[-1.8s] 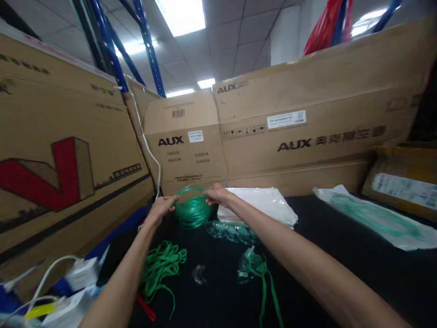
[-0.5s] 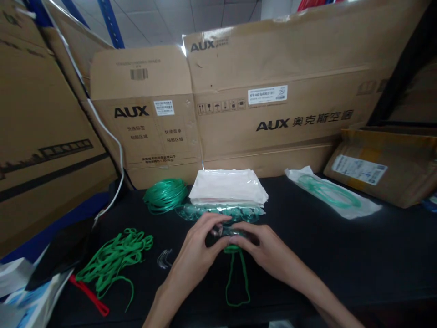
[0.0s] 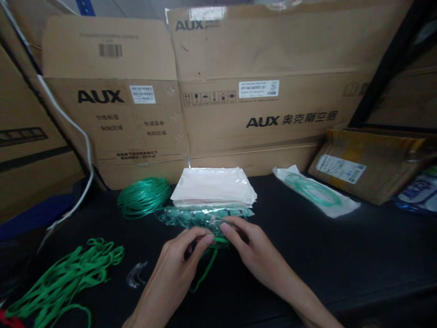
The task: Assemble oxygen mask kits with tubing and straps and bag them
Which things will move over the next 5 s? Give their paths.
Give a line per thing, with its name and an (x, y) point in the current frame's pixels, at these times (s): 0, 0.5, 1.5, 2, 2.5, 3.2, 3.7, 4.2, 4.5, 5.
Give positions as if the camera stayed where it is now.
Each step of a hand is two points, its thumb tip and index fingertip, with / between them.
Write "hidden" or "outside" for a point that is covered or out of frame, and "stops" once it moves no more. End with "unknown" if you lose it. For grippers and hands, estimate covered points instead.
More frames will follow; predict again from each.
clear green oxygen mask: (218, 231) (229, 233) (232, 233) (244, 225) (237, 235) (234, 238) (240, 237) (258, 217) (253, 228) (234, 253)
green elastic strap: (210, 258) (214, 264) (227, 246) (220, 241) (214, 256) (218, 270) (219, 256) (217, 252) (208, 255) (212, 262)
small metal nose clip: hidden (218, 226) (225, 222) (240, 214) (231, 227) (225, 232) (229, 232) (248, 207) hidden hidden
left hand: (212, 237)/(216, 241) (221, 244)/(221, 250) (221, 247)/(224, 254) (210, 242)/(208, 256) (216, 251)/(218, 258) (219, 250)/(220, 254) (228, 256)/(226, 253) (219, 261)/(222, 261) (204, 252)/(205, 240) (208, 267)/(214, 262)
right hand: (221, 226)/(216, 231) (218, 232)/(219, 233) (221, 227)/(221, 232) (234, 225)/(229, 224) (223, 242)/(225, 233) (223, 256)/(224, 241) (229, 257)/(230, 240) (246, 224)/(248, 217) (244, 235)/(243, 227) (226, 265)/(228, 259)

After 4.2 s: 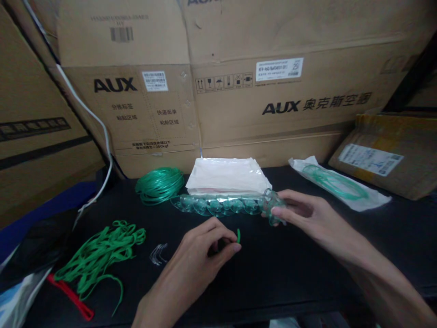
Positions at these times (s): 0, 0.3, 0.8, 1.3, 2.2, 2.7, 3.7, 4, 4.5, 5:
clear green oxygen mask: (274, 207) (271, 217) (250, 241) (245, 235) (238, 227) (232, 224) (237, 230) (237, 226) (236, 227) (239, 233)
green elastic strap: (231, 240) (222, 241) (226, 248) (169, 222) hidden hidden hidden hidden hidden hidden
small metal nose clip: (266, 196) hidden hidden hidden (230, 225) (224, 223) (229, 230) (230, 223) stops
left hand: (235, 247)/(239, 248) (220, 238)/(220, 227) (224, 252)/(229, 248) (161, 218)/(166, 219) (227, 220)/(232, 234) (225, 220)/(232, 222) (233, 228)/(231, 223) (227, 221)/(223, 222) (231, 220)/(231, 227) (233, 223)/(232, 229)
right hand: (265, 213)/(265, 206) (263, 224)/(260, 216) (245, 251)/(245, 246) unknown

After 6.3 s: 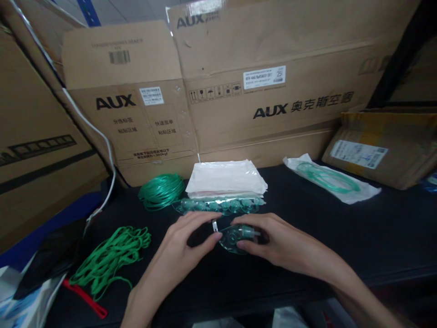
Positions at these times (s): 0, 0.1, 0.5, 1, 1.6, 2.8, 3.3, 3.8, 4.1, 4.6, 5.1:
clear green oxygen mask: (238, 238) (239, 236) (242, 235) (251, 229) (252, 229) (251, 219) (270, 194) (258, 203) (256, 202) (262, 201) (262, 201)
small metal nose clip: (215, 226) (202, 222) hidden hidden hidden hidden hidden hidden hidden hidden hidden
white and clear packaging pouch: (330, 179) (330, 179) (330, 179) (330, 179) (330, 179) (330, 179) (330, 179) (330, 179) (330, 179) (330, 179) (324, 171)
coiled green oxygen tube: (335, 181) (335, 181) (335, 181) (335, 181) (335, 181) (335, 181) (335, 181) (335, 181) (335, 181) (335, 181) (324, 170)
left hand: (217, 232)/(221, 217) (206, 229)/(209, 215) (189, 249)/(189, 243) (180, 238)/(181, 233) (175, 241)/(176, 245) (248, 213)/(255, 215) (247, 198)/(249, 194) (247, 203)/(248, 196) (247, 203)/(247, 195) (243, 198)/(245, 191) (245, 197)/(251, 195)
right hand: (239, 245)/(230, 230) (240, 242)/(232, 228) (242, 242)/(235, 222) (252, 234)/(244, 214) (253, 235)/(244, 214) (258, 229)/(249, 209) (274, 191)/(269, 181) (265, 204)/(262, 198) (263, 201)/(262, 194) (290, 191)/(287, 178) (317, 178)/(322, 178)

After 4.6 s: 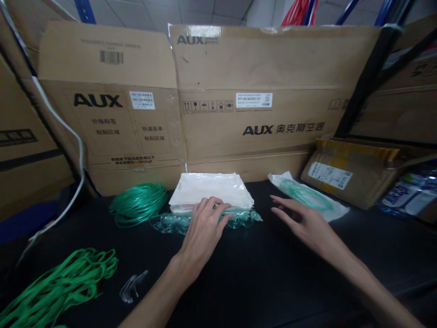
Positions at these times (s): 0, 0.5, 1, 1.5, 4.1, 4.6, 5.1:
white and clear packaging pouch: (308, 197) (303, 190) (245, 159) (211, 180) (218, 189) (213, 190) (220, 192)
coiled green oxygen tube: (312, 199) (303, 189) (250, 160) (219, 177) (347, 123) (332, 140) (256, 197)
clear green oxygen mask: hidden hidden hidden (193, 175) (297, 183) (299, 219) (232, 268)
green elastic strap: hidden hidden hidden hidden (299, 219) (324, 259) (265, 283)
left hand: (230, 216)/(232, 208) (232, 215)/(239, 213) (237, 174)/(236, 173) (197, 180)/(196, 178) (208, 193)/(205, 184) (208, 199)/(203, 189) (220, 180)/(219, 172)
right hand: (275, 209)/(272, 195) (297, 196)/(301, 196) (264, 177)/(251, 163) (252, 171)/(247, 182) (354, 137)/(356, 142) (359, 145)/(343, 160) (289, 199)/(283, 219)

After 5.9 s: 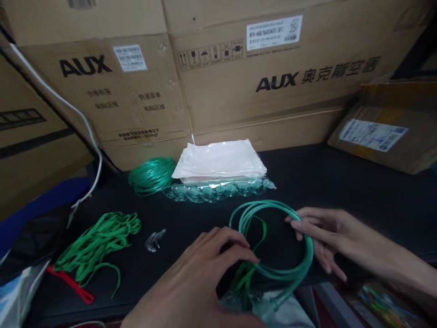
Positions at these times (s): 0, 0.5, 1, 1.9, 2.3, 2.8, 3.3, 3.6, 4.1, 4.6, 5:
coiled green oxygen tube: (271, 244) (264, 233) (262, 231) (266, 229) (273, 211) (287, 175) (258, 183) hidden (211, 184) (213, 202) (220, 213)
clear green oxygen mask: (239, 299) (246, 282) (240, 279) (204, 256) (197, 242) (210, 254) stops
green elastic strap: (251, 251) (253, 240) (258, 248) (234, 259) (228, 269) (254, 253) stops
left hand: outside/(260, 267) (245, 256)/(255, 262) (254, 270)/(257, 272) (212, 245)/(210, 245) (200, 226)/(202, 231) (214, 212)/(211, 198) (226, 218)/(231, 214) (219, 224)/(224, 224) (180, 189)/(186, 178) (189, 194)/(196, 180) (200, 204)/(212, 181)
right hand: (286, 227)/(293, 236) (277, 273)/(267, 257) (267, 270)/(263, 274) (269, 252)/(263, 251) unknown

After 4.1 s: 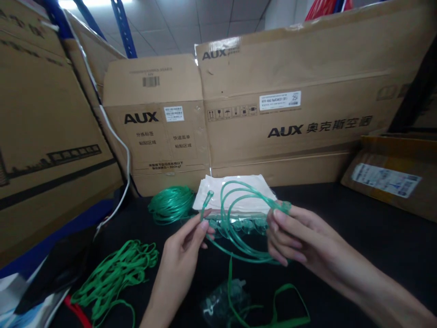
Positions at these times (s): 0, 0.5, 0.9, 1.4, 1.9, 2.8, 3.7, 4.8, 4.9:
coiled green oxygen tube: (244, 222) (242, 238) (251, 251) (241, 240) (174, 191) (143, 208) hidden hidden hidden
clear green oxygen mask: (227, 303) (227, 303) (227, 303) (227, 303) (227, 303) (227, 303) (230, 253) (252, 236) (252, 238)
green elastic strap: (279, 310) (279, 310) (279, 310) (279, 310) (279, 310) (279, 310) (240, 263) (253, 246) (252, 246)
left hand: (208, 222)/(210, 211) (214, 227)/(219, 214) (225, 239)/(237, 216) (215, 231)/(218, 209) (247, 268)/(246, 266) (232, 256)/(234, 259) (236, 268)/(242, 235) (239, 249)/(239, 241) (244, 255)/(247, 249)
right hand: (268, 211)/(284, 239) (247, 223)/(247, 240) (241, 227)/(232, 215) (240, 218)/(228, 209) (172, 171)/(169, 170) (200, 212)/(193, 212) (247, 256)/(235, 243) (249, 242)/(244, 208) (249, 245)/(242, 210)

